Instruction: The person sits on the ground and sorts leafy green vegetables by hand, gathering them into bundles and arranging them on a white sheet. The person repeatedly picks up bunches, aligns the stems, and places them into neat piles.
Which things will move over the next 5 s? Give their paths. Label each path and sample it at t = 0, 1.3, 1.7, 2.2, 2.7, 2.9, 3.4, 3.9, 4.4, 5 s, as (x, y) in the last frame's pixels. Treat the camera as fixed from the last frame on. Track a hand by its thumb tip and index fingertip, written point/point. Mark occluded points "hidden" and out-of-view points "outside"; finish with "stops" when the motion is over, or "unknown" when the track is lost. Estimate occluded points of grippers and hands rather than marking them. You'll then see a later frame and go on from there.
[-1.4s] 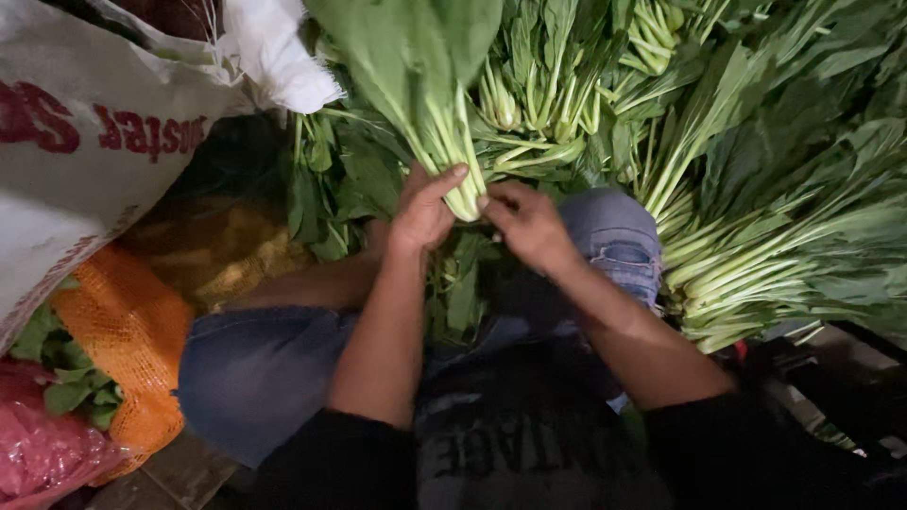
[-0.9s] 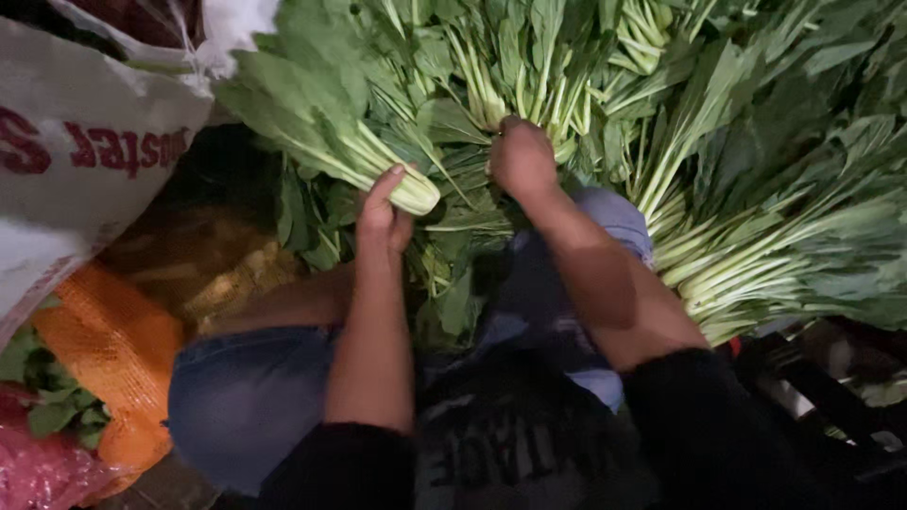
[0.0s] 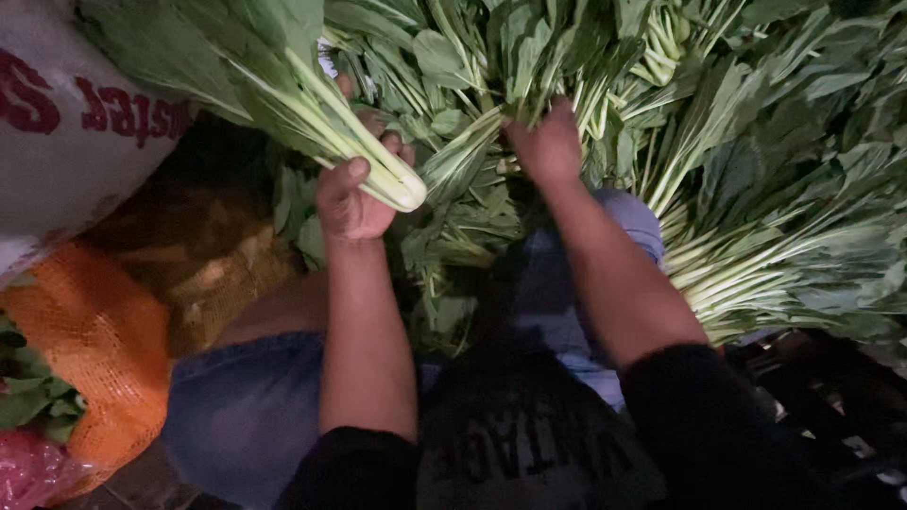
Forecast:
large bundle of leafy greens: (312, 111) (362, 115) (380, 125) (363, 137) (361, 122) (369, 122) (360, 134) (333, 119) (331, 134) (341, 150)
slender leafy green stalk: hidden hidden (464, 67) (464, 56) (539, 13) outside hidden hidden hidden hidden
leafy green stalk: hidden hidden (478, 39) (478, 39) (478, 39) (478, 39) (478, 39) (479, 32) (686, 11) hidden
left hand: (366, 165)/(350, 76) (408, 148)/(405, 110) (421, 160)/(435, 136) (399, 150)/(385, 134) (399, 148)/(405, 128) (405, 149)/(421, 136) (400, 154)/(411, 132) (373, 155)/(390, 126) (360, 167)/(379, 133) (371, 186)/(392, 163)
right hand: (499, 118)/(551, 91) (646, 11)/outside (459, 175)/(461, 148) (473, 107)/(498, 88) (599, 81)/(587, 80) (587, 72)/(579, 43) (452, 107)/(463, 89) (520, 75)/(544, 69) (800, 135)/(777, 119) (345, 23)/outside

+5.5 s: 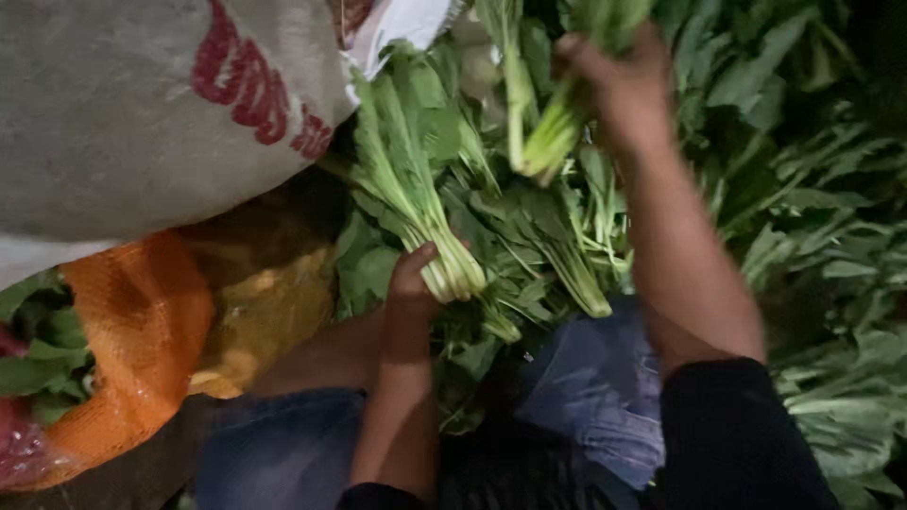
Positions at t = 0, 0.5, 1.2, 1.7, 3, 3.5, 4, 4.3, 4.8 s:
large bundle of leafy greens: (414, 205) (452, 183) (470, 172) (474, 167) (497, 179) (488, 160) (508, 173) (535, 179) (532, 182)
broad-leafed bunch of greens: (581, 71) (696, 153) (688, 141) (677, 123) hidden hidden hidden hidden hidden
long-stemmed leafy green: hidden hidden hidden hidden (693, 150) (696, 142) (713, 150) (717, 199) (723, 186)
left hand: (432, 238)/(453, 222) (470, 221)/(492, 208) (487, 207)/(514, 196) (492, 203)/(518, 191) (521, 210)/(537, 202) (502, 217)/(531, 188) (527, 215)/(555, 198) (554, 223)/(579, 206) (544, 222)/(569, 206)
right hand: (567, 43)/(606, 4) (753, 134)/(785, 113) (659, 175)/(678, 190) (680, 163)/(699, 151) (557, 228)/(567, 213) (657, 193)/(676, 188) (735, 210)/(729, 203) (728, 251)/(711, 244) (696, 234)/(729, 230)

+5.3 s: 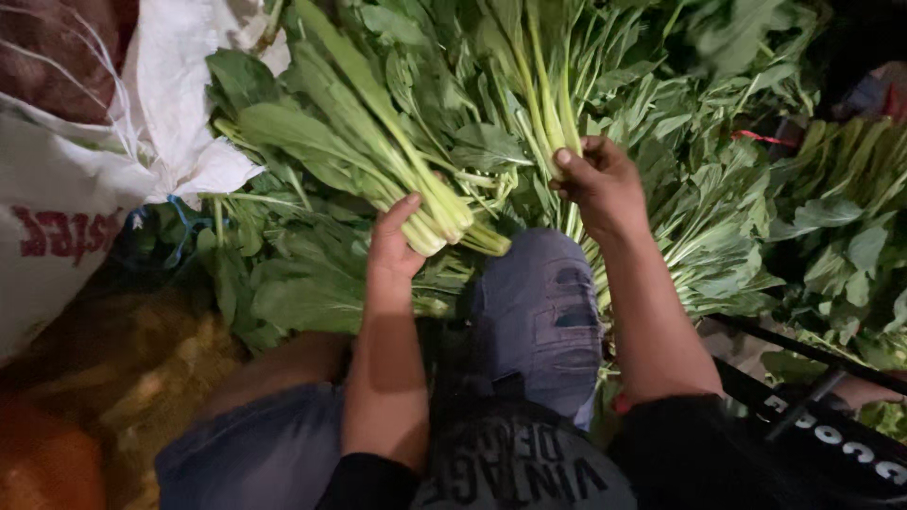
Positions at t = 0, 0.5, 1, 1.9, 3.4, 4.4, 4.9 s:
large bundle of leafy greens: (380, 156) (381, 160) (417, 156) (396, 171) (379, 171) (485, 118) (761, 306)
long-stemmed leafy green: (546, 99) (421, 137) (450, 141) (474, 161) (470, 134) hidden hidden
left hand: (417, 195)/(425, 168) (423, 186)/(421, 167) (452, 187)/(436, 165) (423, 186)/(434, 177) (393, 205)/(422, 190) (443, 187)/(443, 143) (679, 319)/(672, 299)
right hand: (561, 149)/(570, 146) (464, 196)/(468, 196) (489, 209)/(500, 200) (592, 206)/(597, 199) (486, 176)/(502, 161) (458, 251)/(481, 151) (692, 394)/(735, 347)

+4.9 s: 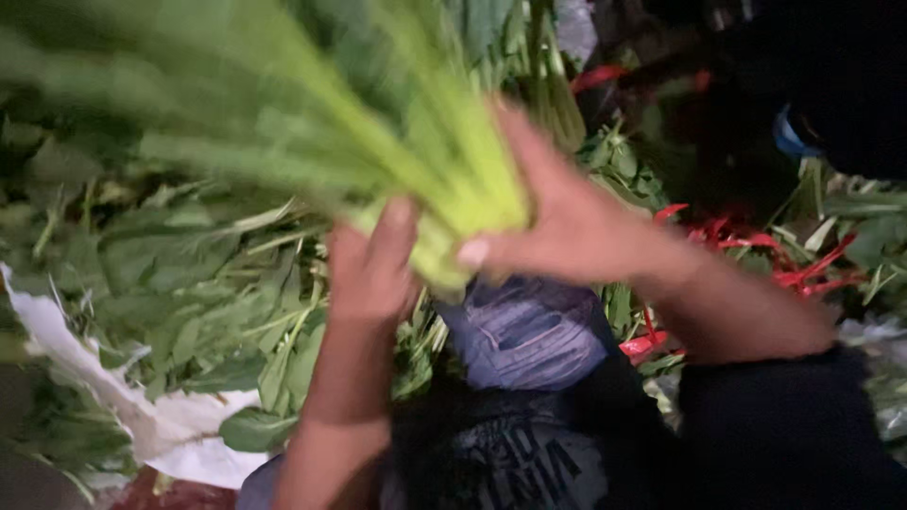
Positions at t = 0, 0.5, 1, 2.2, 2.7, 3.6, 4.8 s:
large bundle of leafy greens: (361, 135) (491, 84) (478, 85) (524, 102) (469, 125) stops
left hand: (401, 210)/(401, 174) (516, 127)/(493, 126) (493, 138)/(446, 114) (542, 111)/(548, 74) (408, 210)/(404, 215) (425, 112)/(401, 84) (395, 129)/(395, 116)
right hand: (475, 258)/(478, 105) (547, 136)/(555, 86) (507, 138)/(547, 74) (562, 93)/(560, 72) (485, 247)/(486, 234) (556, 150)/(546, 147) (568, 218)/(570, 209)

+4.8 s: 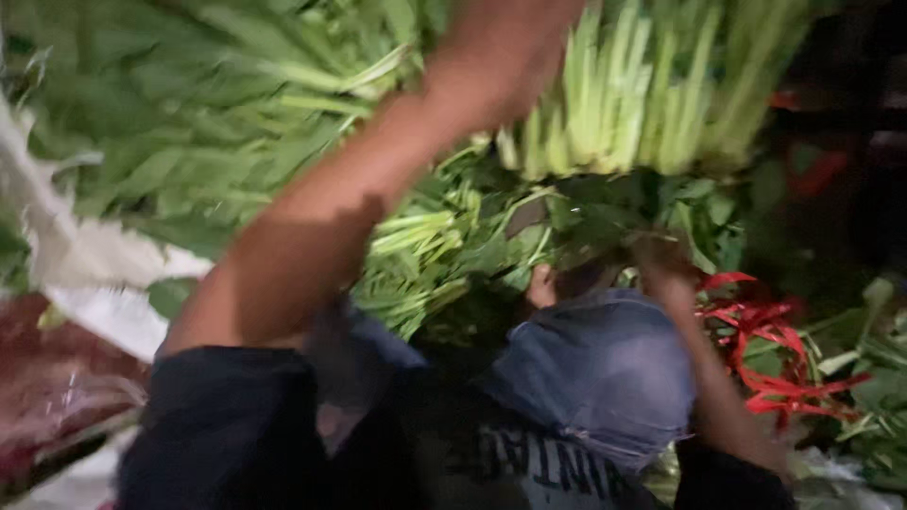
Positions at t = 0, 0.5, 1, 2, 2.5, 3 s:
small bunch of leafy greens: hidden (427, 230) (400, 201) (301, 91) (201, 123) (136, 200)
left hand: (548, 44)/(553, 30) (421, 216)/(429, 202) (389, 206)/(388, 201) (255, 136)/(249, 103) (248, 256)/(119, 148) (144, 228)/(105, 162)
right hand: (632, 240)/(636, 232) (601, 228)/(601, 219) (411, 226)/(398, 180) (303, 116)/(272, 60) (216, 149)/(186, 93) (164, 177)/(156, 152)

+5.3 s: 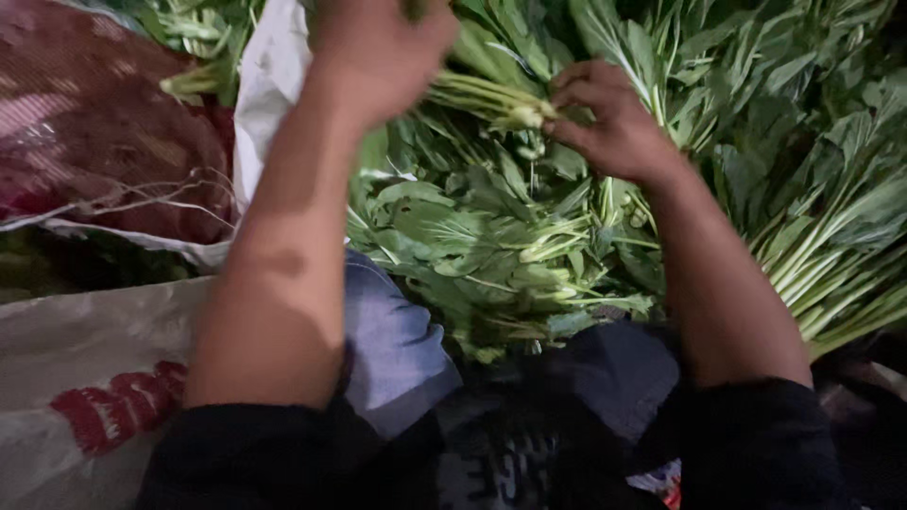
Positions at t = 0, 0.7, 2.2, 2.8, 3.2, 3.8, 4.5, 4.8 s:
small bunch of leafy greens: hidden outside (366, 88) (482, 20) (556, 64) (575, 159) (530, 60) (508, 84)
leafy green with thick base: (489, 99) (484, 67) hidden hidden hidden hidden hidden hidden
short leafy green stalk: hidden hidden (441, 161) (592, 125) (622, 86) hidden hidden hidden
left hand: (450, 37)/outside (502, 45)/outside outside (536, 72)/outside (595, 136)/(570, 25) (558, 190)/(581, 138) (565, 164)/(548, 10) (493, 154)/(511, 23)
right hand: (551, 131)/(561, 109) (607, 139)/(630, 59) (482, 188)/(488, 133) (621, 145)/(626, 74) (605, 124)/(631, 45) (605, 221)/(586, 185) (562, 138)/(585, 84) (553, 149)/(581, 119)

